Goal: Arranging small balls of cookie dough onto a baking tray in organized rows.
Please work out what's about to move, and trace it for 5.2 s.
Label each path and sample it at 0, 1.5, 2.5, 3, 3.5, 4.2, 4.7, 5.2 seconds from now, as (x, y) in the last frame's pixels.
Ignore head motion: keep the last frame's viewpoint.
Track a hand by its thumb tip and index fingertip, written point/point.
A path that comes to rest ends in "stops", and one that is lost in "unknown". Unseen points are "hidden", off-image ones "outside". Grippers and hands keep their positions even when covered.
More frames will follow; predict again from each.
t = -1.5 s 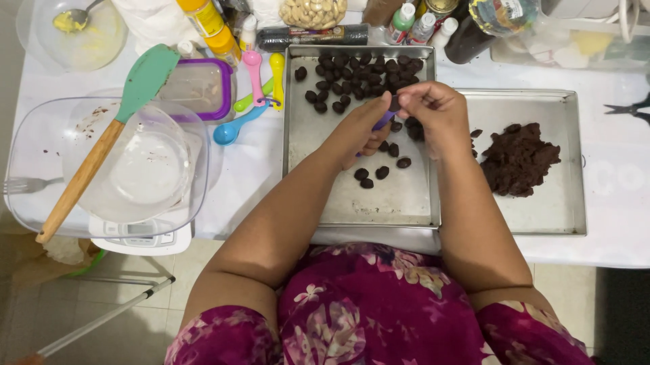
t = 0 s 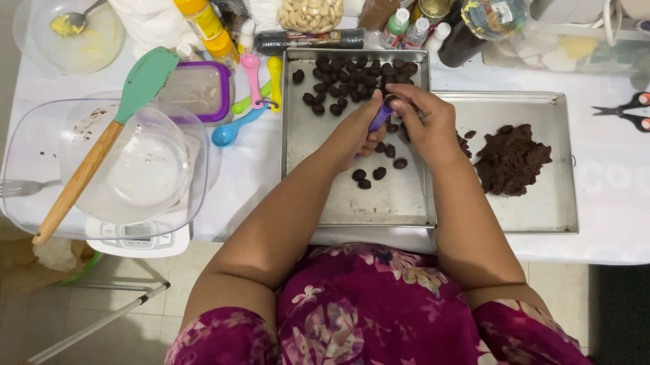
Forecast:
purple measuring spoon: (381, 118) (363, 101) (375, 110) (377, 124) (369, 116) stops
small chocolate dough ball: hidden (455, 130) (438, 97) (388, 107) (377, 103) (380, 98) stops
left hand: (380, 87)/(389, 117) (358, 81)/(378, 97) (371, 87)/(388, 110) (379, 100)/(385, 108) (368, 91)/(384, 101) (372, 94)/(370, 114) (376, 94)/(382, 114) (376, 95)/(390, 108)
right hand: (393, 99)/(387, 88) (458, 125)/(455, 122) (438, 115)/(443, 88) (395, 114)/(390, 101) (378, 97)/(372, 97) (390, 101)/(383, 86) (382, 104)/(381, 94) (378, 102)/(382, 96)

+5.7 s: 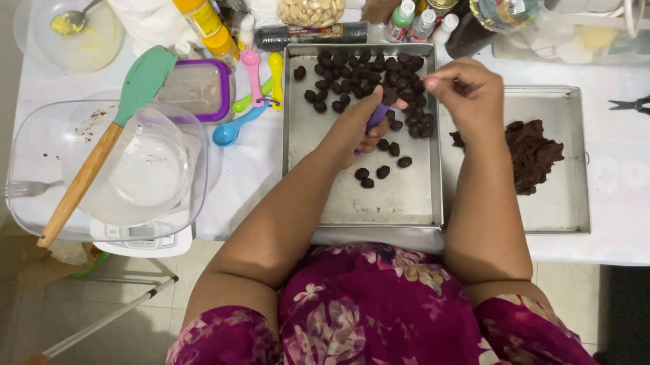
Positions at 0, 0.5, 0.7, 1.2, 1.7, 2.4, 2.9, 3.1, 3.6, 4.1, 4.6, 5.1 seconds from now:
purple measuring spoon: (379, 115) (380, 116) (379, 114) (379, 117) (381, 120) (382, 116) (383, 111) (357, 92) (362, 94) stops
small chocolate dough ball: (389, 96) (391, 98) (391, 95) (391, 96) (393, 104) (391, 101) (398, 95) (402, 102) (384, 126) stops
small chocolate dough ball: hidden hidden hidden hidden hidden hidden hidden hidden (462, 136) (462, 133) (451, 117) (467, 136)
left hand: (381, 87)/(406, 107) (385, 92)/(392, 108) (380, 86)/(407, 104) (384, 89)/(402, 113) (389, 92)/(397, 121) (378, 81)/(395, 124) (379, 80)/(393, 119) (349, 72)/(373, 88) (358, 76)/(378, 90) stops
right hand: (427, 80)/(429, 80) (398, 86)/(396, 89) (451, 70)/(446, 74) (442, 86)/(439, 80) (394, 100)/(393, 95) (390, 97)/(387, 91) (406, 86)/(393, 79) (411, 93)/(395, 91) (497, 113)/(497, 117) (460, 131)/(456, 123) (447, 124)/(440, 111) (469, 124)/(468, 118)

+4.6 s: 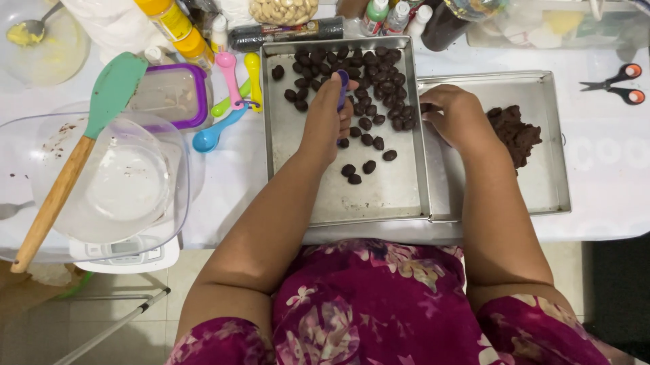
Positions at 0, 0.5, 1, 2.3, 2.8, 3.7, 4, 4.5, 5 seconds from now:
purple measuring spoon: (342, 90) (342, 91) (341, 92) (368, 119) (362, 119) (366, 126) stops
small chocolate dough ball: (431, 109) (447, 128) (446, 119) (380, 110) (373, 106) (383, 106) stops
left hand: (333, 74)/(357, 88) (337, 75)/(358, 88) (337, 76)/(357, 88) (370, 95)/(377, 115) (367, 96)/(373, 109) (373, 98)/(386, 114) (377, 99)/(389, 112) (374, 93)/(385, 101) (378, 93)/(389, 98)
right hand: (427, 117)/(420, 104) (448, 115)/(447, 110) (451, 114)/(442, 112) (384, 120)/(380, 99) (368, 102)/(366, 101) (383, 114)/(384, 91) (380, 109)/(382, 100) stops

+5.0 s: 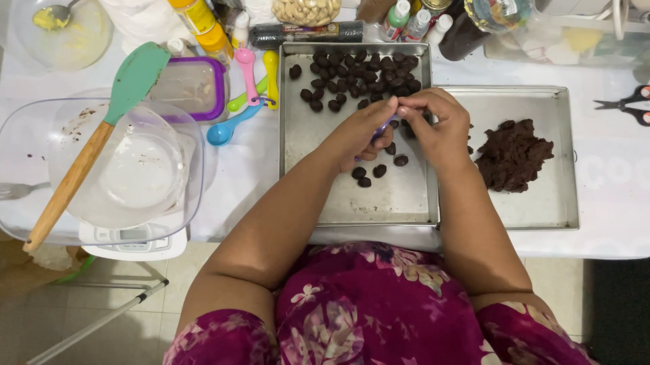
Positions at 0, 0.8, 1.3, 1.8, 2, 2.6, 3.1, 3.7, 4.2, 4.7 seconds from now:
purple measuring spoon: (382, 129) (382, 124) (382, 123) (386, 113) (384, 124) (382, 124) (382, 125) (383, 126) (383, 118) (368, 102)
left hand: (396, 96)/(405, 102) (390, 96)/(396, 105) (390, 96)/(399, 103) (397, 100)/(404, 115) (391, 95)/(405, 107) (386, 99)/(399, 105) (385, 89)/(393, 125) (389, 94)/(397, 119) (387, 92)/(396, 121) (367, 83)/(384, 98)
right hand: (397, 107)/(400, 99) (408, 108)/(410, 98) (425, 93)/(424, 91) (428, 100)/(424, 91) (395, 105)/(397, 96) (388, 104)/(391, 95) (385, 116)/(393, 93) (391, 106)/(389, 100) (410, 96)/(398, 90) (508, 103)/(496, 95)

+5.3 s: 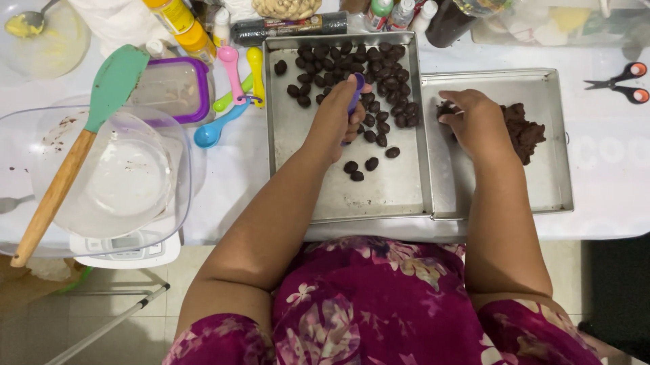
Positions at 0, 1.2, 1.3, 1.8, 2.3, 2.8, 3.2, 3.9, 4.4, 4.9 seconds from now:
purple measuring spoon: (355, 94) (356, 95) (355, 96) (357, 96) (356, 96) (368, 108) (370, 117) (364, 117) stops
small chocolate dough ball: (446, 109) (446, 111) (449, 122) (460, 134) (452, 122) (396, 99) (380, 100) (374, 99) stops
left hand: (352, 73)/(370, 91) (353, 75)/(370, 92) (353, 76)/(369, 92) (354, 79)/(372, 92) (354, 78)/(369, 94) (367, 85)/(382, 108) (372, 92)/(381, 103) (367, 89)/(377, 105) (366, 82)/(377, 101) (367, 88)/(377, 103)
right hand: (445, 115)/(441, 94) (446, 109)/(436, 103) (452, 114)/(445, 109) (460, 135)/(454, 130) (465, 118)/(455, 116) (399, 116)/(398, 89) (380, 100)/(381, 91) (370, 96)/(366, 90) (444, 84)/(446, 82) (368, 97)/(366, 92)

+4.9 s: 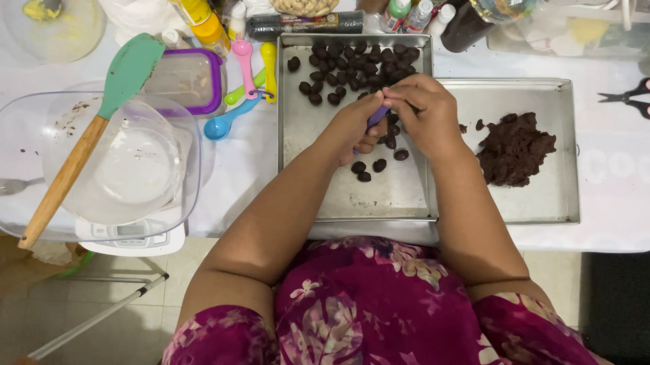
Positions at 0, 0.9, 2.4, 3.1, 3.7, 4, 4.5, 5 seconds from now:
purple measuring spoon: (377, 116) (380, 117) (379, 114) (370, 98) (369, 97) (369, 96) (340, 80) (335, 77)
small chocolate dough piece: hidden hidden hidden hidden (530, 111) (510, 114) (510, 111) (462, 114)
left hand: (382, 88)/(391, 104) (374, 82)/(393, 116) (381, 80)/(389, 123) (363, 70)/(392, 93) (364, 72)/(390, 90) (364, 71)/(390, 91) (329, 64)/(356, 68) (324, 64)/(349, 66)
right hand: (383, 98)/(381, 92) (388, 98)/(396, 82) (386, 104)/(390, 87) (485, 115)/(482, 97) (533, 107)/(524, 104) (512, 127)/(503, 114) (518, 110)/(507, 111) (469, 111)/(464, 99)

